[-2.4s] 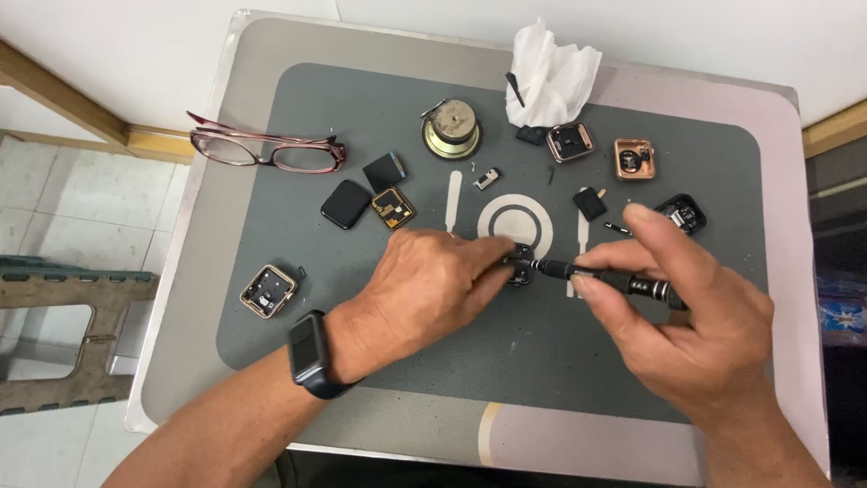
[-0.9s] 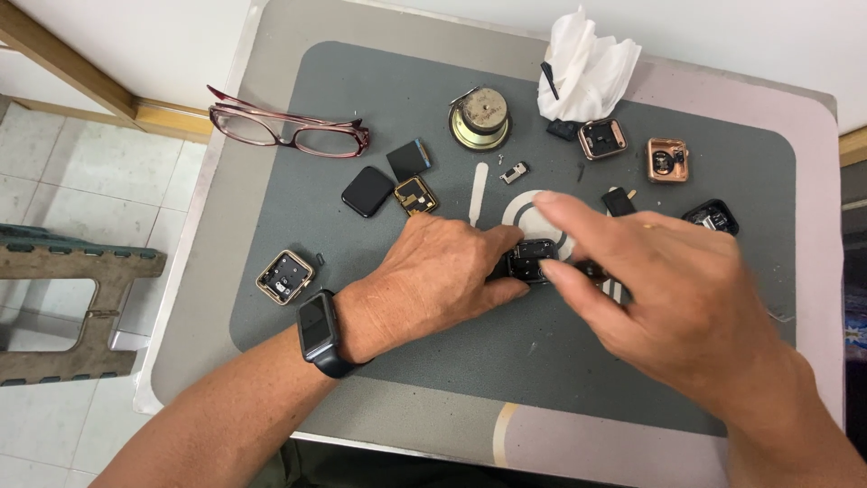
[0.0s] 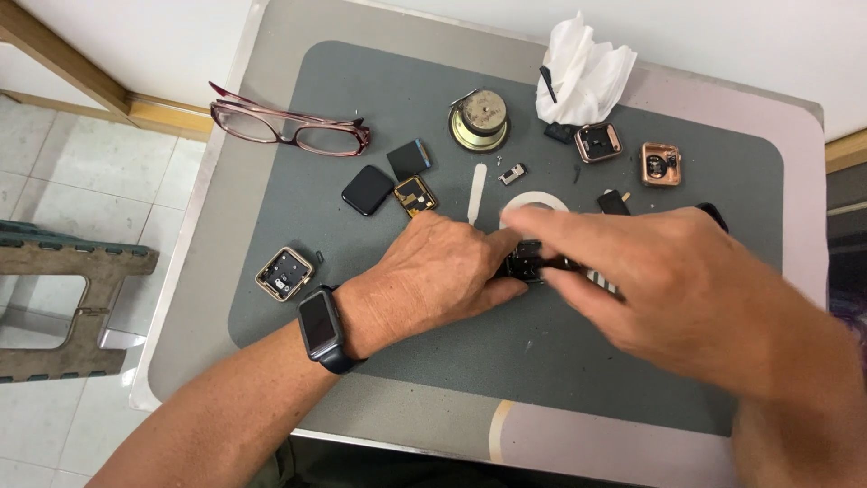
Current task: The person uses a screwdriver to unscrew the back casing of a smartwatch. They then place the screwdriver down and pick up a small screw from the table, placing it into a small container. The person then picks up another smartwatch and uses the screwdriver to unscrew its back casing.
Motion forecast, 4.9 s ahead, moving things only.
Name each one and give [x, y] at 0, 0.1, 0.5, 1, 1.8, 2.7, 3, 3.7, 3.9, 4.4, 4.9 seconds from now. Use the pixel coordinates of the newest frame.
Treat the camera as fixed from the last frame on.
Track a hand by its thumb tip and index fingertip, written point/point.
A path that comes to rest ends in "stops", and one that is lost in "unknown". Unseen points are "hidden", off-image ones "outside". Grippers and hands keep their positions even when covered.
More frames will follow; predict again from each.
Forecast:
black precision screwdriver: [566, 264] [580, 262] [591, 280] hidden hidden hidden hidden [585, 276] [570, 257] hidden hidden
left hand: [517, 283]/[486, 252] [517, 282]/[486, 258] [516, 283]/[485, 258] [518, 280]/[491, 253] [519, 282]/[496, 249] [516, 284]/[497, 247] [517, 280]/[487, 254] [517, 285]/[487, 257] [518, 284]/[498, 246] [518, 280]/[477, 265] [518, 282]/[471, 272]
right hand: [556, 269]/[521, 223] [542, 249]/[559, 252] [563, 265]/[508, 222] [531, 242]/[534, 241] [546, 271]/[512, 242] [544, 255]/[520, 238] [536, 235]/[539, 247] [553, 256]/[507, 221] [536, 242]/[537, 236] [543, 268]/[505, 244] [568, 276]/[502, 228]

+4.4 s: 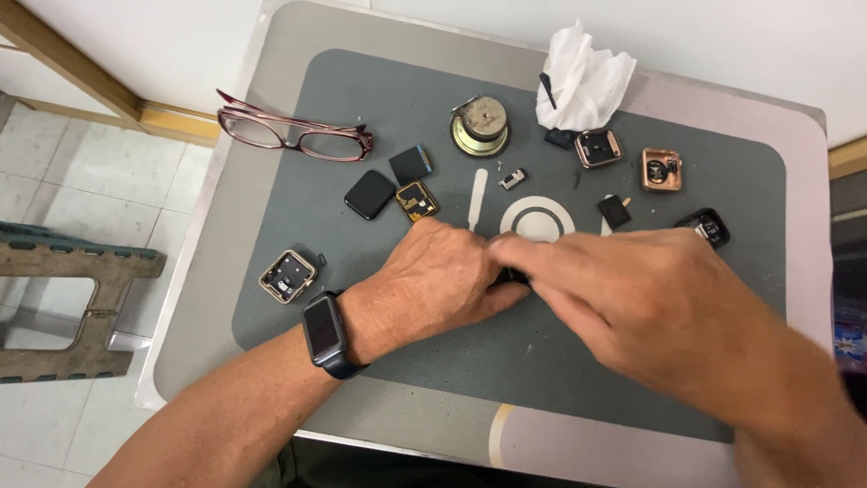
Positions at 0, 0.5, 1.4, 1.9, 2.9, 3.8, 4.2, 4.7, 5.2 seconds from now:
black precision screwdriver: hidden hidden hidden [565, 261] hidden hidden hidden [558, 282] [592, 273]
left hand: [517, 284]/[476, 269] [516, 286]/[471, 276] [519, 287]/[474, 275] [517, 283]/[491, 258] [520, 282]/[475, 272] [518, 283]/[460, 282] [521, 288]/[517, 237] [524, 286]/[466, 282] [522, 282]/[497, 250]
right hand: [539, 271]/[501, 248] [563, 279]/[498, 232] [561, 278]/[499, 237] [539, 249]/[510, 207] [567, 284]/[499, 244] [593, 270]/[524, 258] [551, 252]/[550, 256] [581, 290]/[514, 247] [565, 253]/[524, 229]

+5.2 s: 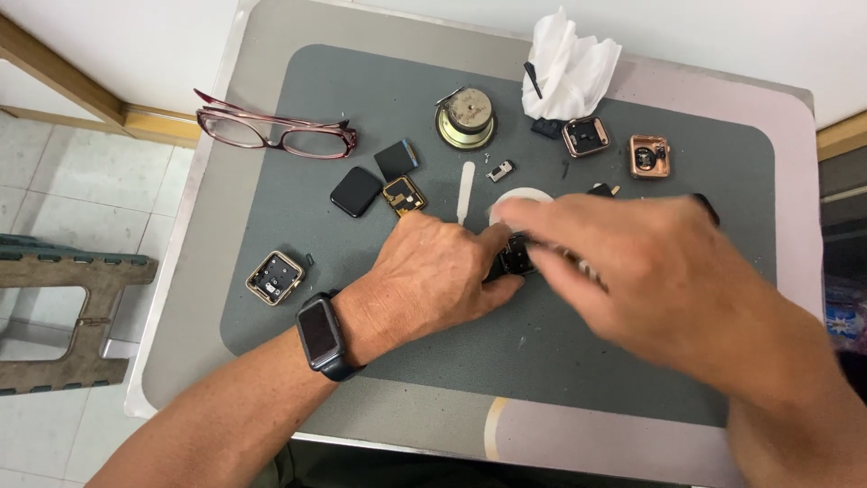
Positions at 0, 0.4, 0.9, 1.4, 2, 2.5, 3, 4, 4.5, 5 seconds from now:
black precision screwdriver: [577, 262] [540, 268] [575, 259] hidden hidden hidden [566, 257] [573, 255] stops
left hand: [511, 273]/[485, 242] [514, 276]/[456, 276] [515, 275]/[482, 247] [511, 273]/[468, 265] [514, 274]/[474, 253] [511, 273]/[459, 269] [513, 270]/[488, 242] [513, 272]/[483, 245] [512, 272]/[456, 274] [510, 272]/[461, 271]
right hand: [550, 242]/[508, 219] [567, 274]/[497, 234] [547, 248]/[514, 217] [534, 265]/[493, 230] [550, 277]/[493, 234] [547, 270]/[484, 235] [532, 235]/[536, 237] [545, 238]/[525, 222] [543, 265]/[492, 234] [554, 265]/[488, 222]

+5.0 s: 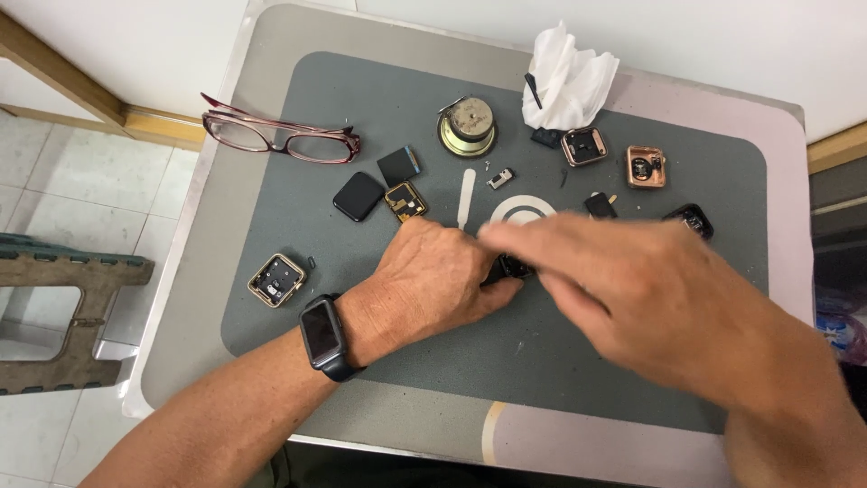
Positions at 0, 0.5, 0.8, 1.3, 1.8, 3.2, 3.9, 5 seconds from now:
black precision screwdriver: [574, 261] [574, 261] [576, 261] [542, 270] [589, 253] [592, 284] [575, 286] [597, 286]
opened black smartwatch body: [509, 267] [519, 256] [518, 255] [512, 264] [527, 253] [527, 273] stops
left hand: [510, 278]/[461, 276] [512, 278]/[485, 249] [512, 276]/[483, 252] [512, 277]/[470, 268] [528, 272]/[494, 246] [525, 290]/[486, 273] stops
right hand: [554, 272]/[491, 229] [538, 248]/[531, 224] [539, 246]/[534, 229] [558, 278]/[497, 235] [551, 239]/[534, 207] [558, 267]/[561, 235] [572, 289]/[550, 242] [574, 263]/[572, 242]

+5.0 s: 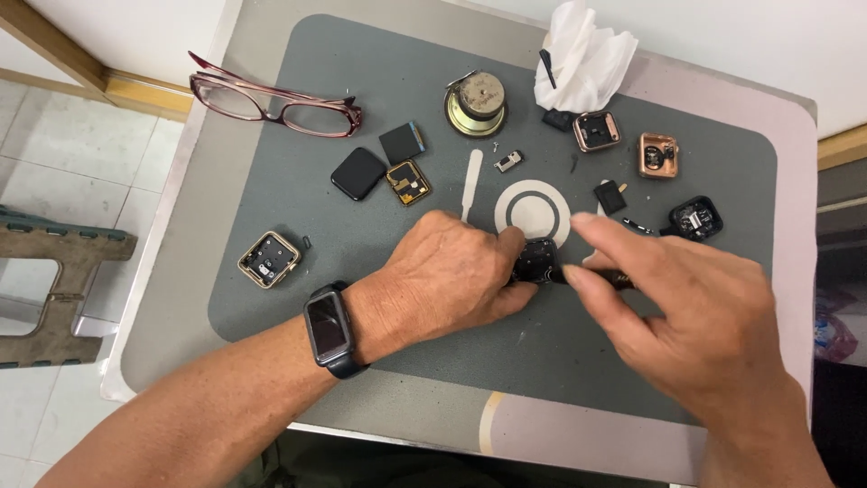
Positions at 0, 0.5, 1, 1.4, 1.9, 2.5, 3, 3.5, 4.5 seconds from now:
black precision screwdriver: [610, 278] [573, 289] hidden hidden hidden [580, 283] [601, 283] hidden hidden
right hand: [586, 253]/[586, 232] [564, 274]/[554, 250] [577, 298]/[544, 262] [570, 300]/[530, 278] [578, 281]/[559, 236] [579, 280]/[559, 238] [574, 261]/[577, 238] [576, 285]/[555, 258] [611, 277]/[579, 253]

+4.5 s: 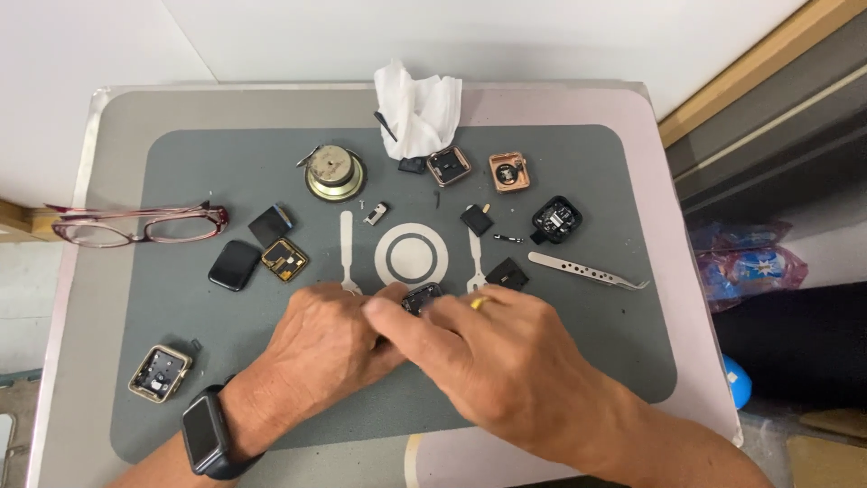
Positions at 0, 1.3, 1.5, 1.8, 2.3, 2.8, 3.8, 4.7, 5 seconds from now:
black precision screwdriver: hidden [430, 326] [432, 323] [435, 323] [424, 324] [539, 351] [550, 349] stops
opened black smartwatch body: [423, 300] [426, 304] [428, 304] [426, 303] [422, 303] [397, 287] stops
left hand: [412, 328]/[384, 312] [425, 328]/[379, 313] [424, 332]/[380, 310] [423, 327]/[380, 313] [417, 328]/[379, 312] [355, 256]/[348, 248] [336, 174]/[319, 195] [340, 144]/[326, 160] [323, 132]/[338, 147]
right hand: [416, 315]/[381, 303] [419, 312]/[395, 289] [423, 314]/[395, 278] [424, 309]/[403, 284] [423, 317]/[392, 287] [550, 354]/[549, 338] [576, 375]/[567, 360] [573, 389]/[563, 358] [571, 389]/[565, 359]

